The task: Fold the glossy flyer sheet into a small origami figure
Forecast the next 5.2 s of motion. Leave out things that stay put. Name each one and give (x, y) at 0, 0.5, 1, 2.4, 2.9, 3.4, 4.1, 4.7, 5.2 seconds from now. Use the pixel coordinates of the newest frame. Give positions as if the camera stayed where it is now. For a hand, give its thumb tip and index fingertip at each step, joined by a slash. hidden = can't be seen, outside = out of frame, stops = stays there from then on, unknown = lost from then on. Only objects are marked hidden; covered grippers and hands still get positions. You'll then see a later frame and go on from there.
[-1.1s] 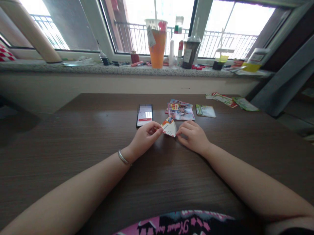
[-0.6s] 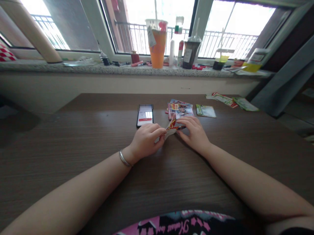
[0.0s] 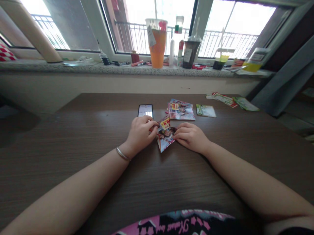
left hand: (158, 127)/(158, 126) (161, 135)/(163, 136) (166, 145)/(173, 143) (168, 152)/(177, 143) (169, 153)/(177, 143) (168, 148)/(173, 137) (168, 148)/(168, 120) (168, 145)/(174, 126) (166, 140)/(171, 124)
right hand: (176, 139)/(173, 140) (176, 142)/(172, 143) (176, 137)/(174, 138) (178, 129)/(179, 125) (179, 128)/(180, 128) (179, 129)/(181, 124) (177, 130)/(180, 125) (176, 134)/(177, 132) (176, 134)/(177, 132)

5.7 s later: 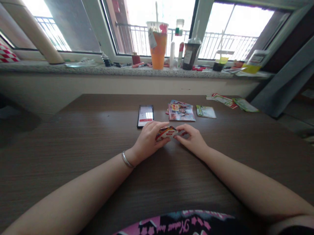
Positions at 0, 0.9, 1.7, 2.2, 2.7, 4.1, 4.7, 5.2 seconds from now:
folded glossy flyer sheet: (168, 133) (171, 134) (171, 131) (172, 131) (172, 131) (172, 129) stops
left hand: (168, 138)/(169, 125) (170, 136)/(170, 134) (169, 134)/(169, 132) (169, 135)/(169, 135) (170, 135)/(169, 136) (169, 136)/(168, 140) (168, 136)/(167, 140) (169, 137)/(168, 137)
right hand: (176, 136)/(174, 132) (176, 136)/(173, 135) (176, 135)/(176, 134) (177, 136)/(177, 136) (177, 136)/(177, 136) (177, 136)/(176, 138) (178, 134)/(178, 135) (179, 134)/(177, 136)

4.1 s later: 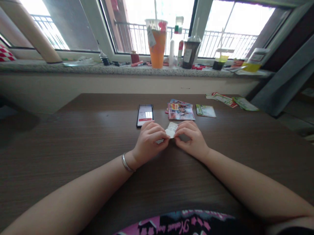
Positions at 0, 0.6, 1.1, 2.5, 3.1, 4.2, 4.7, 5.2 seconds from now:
left hand: (169, 137)/(168, 141) (167, 137)/(166, 140) (168, 137)/(167, 137) (166, 138)/(168, 130) (168, 147)/(168, 130) (164, 140)/(164, 130) (163, 139)/(164, 131) (164, 134)/(156, 118)
right hand: (177, 136)/(175, 139) (178, 134)/(177, 136) (178, 135)/(177, 136) (179, 128)/(182, 119) (180, 129)/(181, 123) (179, 133)/(179, 130) (178, 133)/(179, 130) (180, 129)/(182, 126)

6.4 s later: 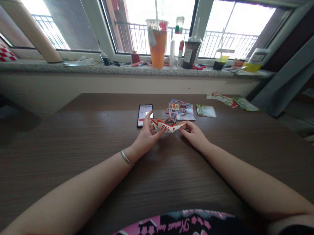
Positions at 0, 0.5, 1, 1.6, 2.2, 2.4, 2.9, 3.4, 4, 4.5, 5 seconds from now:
left hand: (166, 130)/(152, 111) (163, 127)/(158, 116) (166, 129)/(163, 125) (166, 129)/(165, 127) (166, 129)/(166, 129) (167, 130)/(167, 130) (170, 133)/(170, 131) (171, 134)/(170, 130) (171, 135)/(171, 132) (172, 135)/(172, 133) (171, 131)/(168, 133)
right hand: (178, 129)/(178, 128) (177, 128)/(174, 127) (177, 129)/(179, 128) (177, 129)/(182, 125) (176, 131)/(175, 131) (175, 132)/(175, 132) (172, 134)/(173, 132) (170, 133)/(170, 129) (169, 136)/(169, 131) (171, 132)/(170, 131) (173, 130)/(174, 130)

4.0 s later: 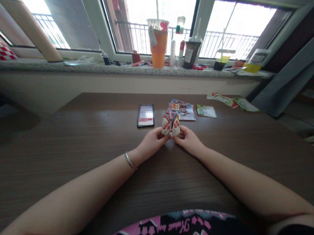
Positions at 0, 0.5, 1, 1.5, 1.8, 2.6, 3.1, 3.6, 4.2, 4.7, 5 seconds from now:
folded glossy flyer sheet: (171, 127) (171, 127) (172, 132) (172, 133) (171, 135) (171, 137) (172, 137) (172, 138) (172, 138) (171, 138) (170, 140)
right hand: (170, 137)/(170, 132) (172, 133)/(171, 133) (174, 132)/(175, 132) (173, 134)/(175, 133) (174, 133)/(176, 133) (172, 137)/(175, 137) (173, 138)/(174, 137) (174, 140)/(174, 139) (173, 138)/(174, 137) (171, 135)/(174, 135) (172, 134)/(175, 133)

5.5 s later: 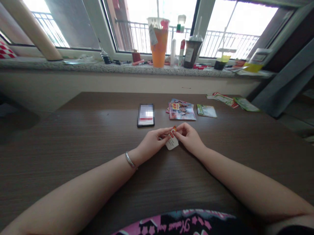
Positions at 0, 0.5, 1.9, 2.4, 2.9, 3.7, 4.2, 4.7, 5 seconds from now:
folded glossy flyer sheet: (171, 140) (169, 140) (170, 138) (171, 137) (172, 133) (173, 136) stops
left hand: (172, 138)/(174, 129) (168, 138)/(169, 137) (169, 142)/(168, 140) (167, 144)/(166, 143) (173, 150)/(171, 135) (173, 159)/(175, 141) (171, 158)/(174, 141) (168, 156)/(171, 139) (166, 151)/(170, 144)
right hand: (172, 133)/(176, 131) (170, 140)/(174, 137) (172, 141)/(174, 137) (174, 138)/(175, 137) (174, 139)/(169, 136) (176, 136)/(172, 129) (175, 135)/(172, 128) (179, 134)/(176, 129) (178, 136)/(175, 132)

